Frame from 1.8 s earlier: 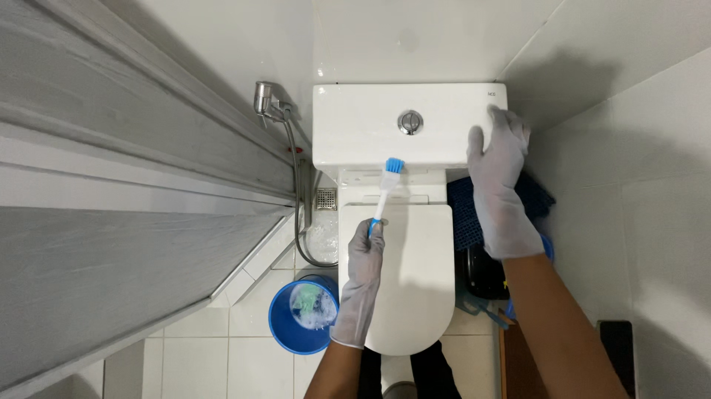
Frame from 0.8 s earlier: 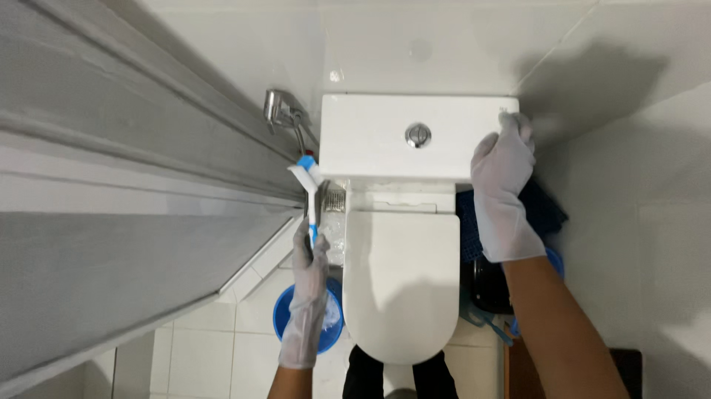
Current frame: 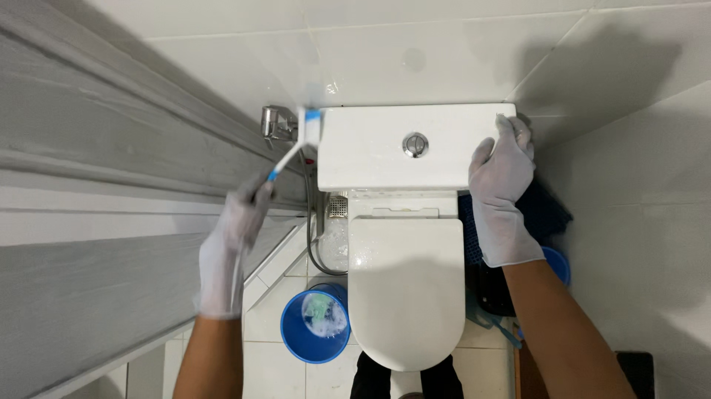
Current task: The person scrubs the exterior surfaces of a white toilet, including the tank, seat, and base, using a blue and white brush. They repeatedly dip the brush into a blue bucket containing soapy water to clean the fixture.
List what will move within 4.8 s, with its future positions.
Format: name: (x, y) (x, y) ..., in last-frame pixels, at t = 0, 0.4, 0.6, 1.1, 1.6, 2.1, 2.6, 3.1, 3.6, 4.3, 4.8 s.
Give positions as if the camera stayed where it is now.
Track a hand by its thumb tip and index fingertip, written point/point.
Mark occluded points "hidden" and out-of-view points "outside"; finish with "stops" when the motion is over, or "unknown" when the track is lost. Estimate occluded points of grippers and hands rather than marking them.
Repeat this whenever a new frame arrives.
blue and white scrub brush: (288, 158) (288, 167) (289, 174) (377, 210) (514, 205) (543, 196) (539, 201) (555, 216) (539, 156) (552, 209) (545, 225)
left hand: (270, 189)/(276, 180) (270, 196)/(277, 186) (271, 209)/(276, 199) (382, 249)/(364, 225) (432, 225)/(436, 194) (372, 201)/(358, 142) (375, 194)/(359, 143) stops
right hand: (488, 140)/(499, 118) (487, 139)/(500, 117) (487, 139)/(499, 117) (469, 191)/(491, 170) (522, 226)/(522, 195) (559, 202)/(543, 193) (552, 212)/(537, 202) (565, 224)/(550, 208) (539, 165)/(538, 153) (551, 220)/(542, 194) (543, 239)/(540, 212)

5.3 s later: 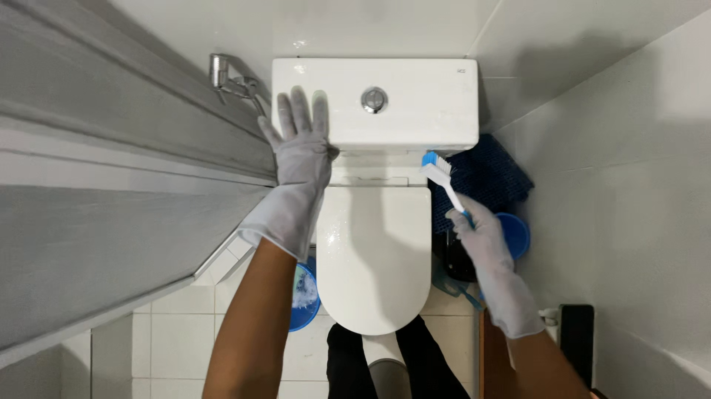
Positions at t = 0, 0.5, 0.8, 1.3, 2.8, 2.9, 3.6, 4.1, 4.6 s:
blue and white scrub brush: (454, 199) (410, 273) (390, 288) (383, 273) (371, 237) stops
left hand: (336, 151)/(321, 99) (320, 182)/(317, 143) (372, 300)/(375, 284) (390, 291)/(386, 285) (373, 254)/(371, 249) stops
right hand: (456, 213)/(455, 197) (410, 274)/(404, 270) (381, 290)/(381, 282) (380, 279)/(382, 271) (382, 271)/(392, 283) (383, 269)/(393, 283) (399, 267)/(397, 285) stops

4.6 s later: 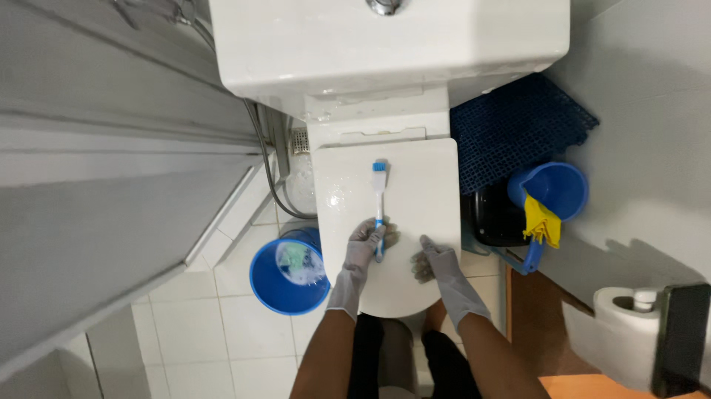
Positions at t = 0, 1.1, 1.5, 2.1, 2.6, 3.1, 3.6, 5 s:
blue and white scrub brush: (380, 207) (379, 206) (379, 205) (379, 207) (247, 252) (273, 231) (254, 219) (252, 244)
blue bucket of soapy water: (291, 275) (291, 275) (291, 275) (291, 275) (291, 275) (288, 276) (274, 263) (275, 291)
left hand: (386, 225)/(386, 220) (391, 219)/(387, 216) (388, 218)/(387, 217) (381, 229)/(385, 222) (252, 272)/(245, 262) (265, 251)/(264, 248) (252, 236)/(244, 232) (257, 266)/(246, 250)
right hand: (418, 236)/(415, 257) (412, 238)/(412, 256) (412, 237)/(418, 253) (414, 239)/(419, 256) (419, 244)/(413, 261) (426, 254)/(418, 265) (424, 265)/(418, 264) (416, 245)/(415, 244)

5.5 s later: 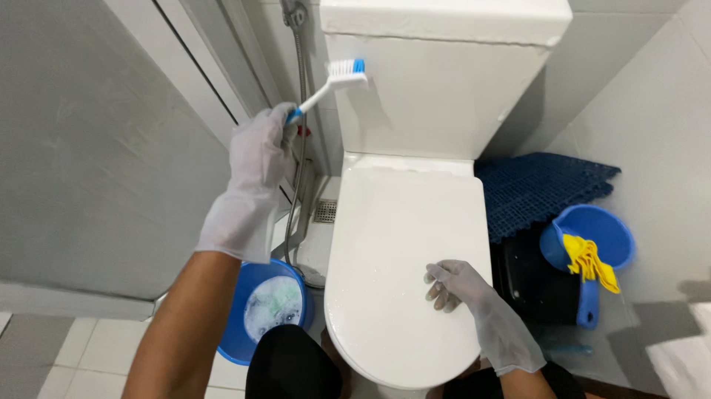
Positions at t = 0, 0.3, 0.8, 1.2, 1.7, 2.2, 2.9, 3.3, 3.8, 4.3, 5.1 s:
blue and white scrub brush: (313, 100) (311, 76) (317, 104) (331, 167) (303, 62) (334, 164) (345, 117) (400, 186) (435, 170) (377, 71) (370, 95)
left hand: (297, 123)/(294, 106) (293, 96)/(290, 81) (293, 114)/(299, 101) (307, 179)/(319, 168) (282, 83)/(287, 70) (312, 175)/(323, 170) (326, 143)/(327, 128) (400, 216)/(399, 201) (416, 237)/(419, 209) (411, 243)/(411, 222) (399, 236)/(396, 216)
right hand: (427, 265)/(429, 280) (422, 257)/(425, 274) (421, 257)/(424, 275) (421, 257)/(424, 275) (421, 256)/(425, 276) (420, 258)/(423, 275) (424, 245)/(422, 250) (406, 236)/(401, 220) (426, 201)/(426, 192) (410, 108)/(395, 88) (386, 121)/(389, 114)

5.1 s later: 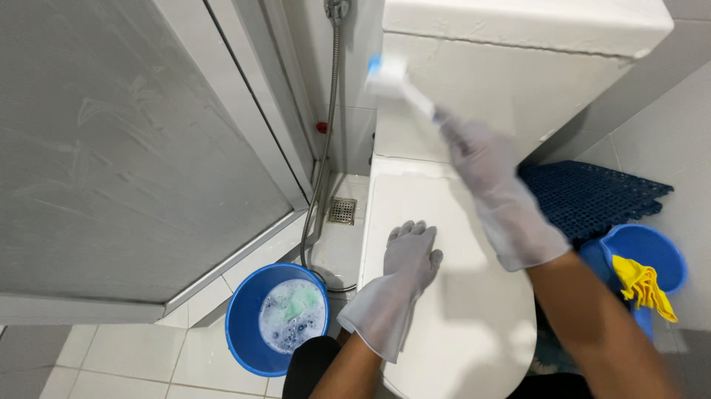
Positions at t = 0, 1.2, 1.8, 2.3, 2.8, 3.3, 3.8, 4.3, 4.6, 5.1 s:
blue and white scrub brush: (420, 102) (441, 176) (454, 141) (479, 103) (458, 177) (487, 117) (467, 158) (478, 146) (470, 176) (528, 94)
right hand: (437, 131)/(437, 123) (454, 182)/(454, 173) (476, 162)/(478, 148) (500, 138)/(509, 124) (476, 187)/(481, 189) (507, 150)/(512, 142) (489, 173)/(497, 172) (499, 170)/(508, 170) (485, 186)/(493, 192) (552, 124)/(554, 142)

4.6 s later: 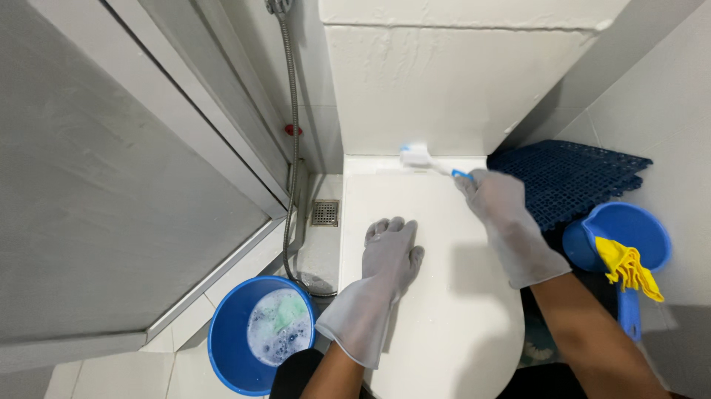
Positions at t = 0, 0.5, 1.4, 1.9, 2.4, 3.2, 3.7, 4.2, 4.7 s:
blue and white scrub brush: (443, 168) (487, 80) (467, 112) (431, 220) (400, 144) (404, 85) (398, 170) (422, 70) (404, 161)
left hand: (418, 252)/(413, 229) (412, 250)/(411, 243) (418, 251)/(413, 228) (446, 236)/(438, 225) (390, 160)/(384, 155) (377, 115)/(389, 99) (387, 170)/(389, 168) (395, 103)/(414, 70) (390, 170)/(405, 164)
right hand: (459, 177)/(469, 183) (515, 110)/(519, 128) (490, 145)/(503, 144) (443, 254)/(432, 245) (458, 249)/(461, 235) (458, 249)/(462, 232) (457, 248)/(459, 234) (460, 243)/(464, 228) (460, 244)/(464, 227)

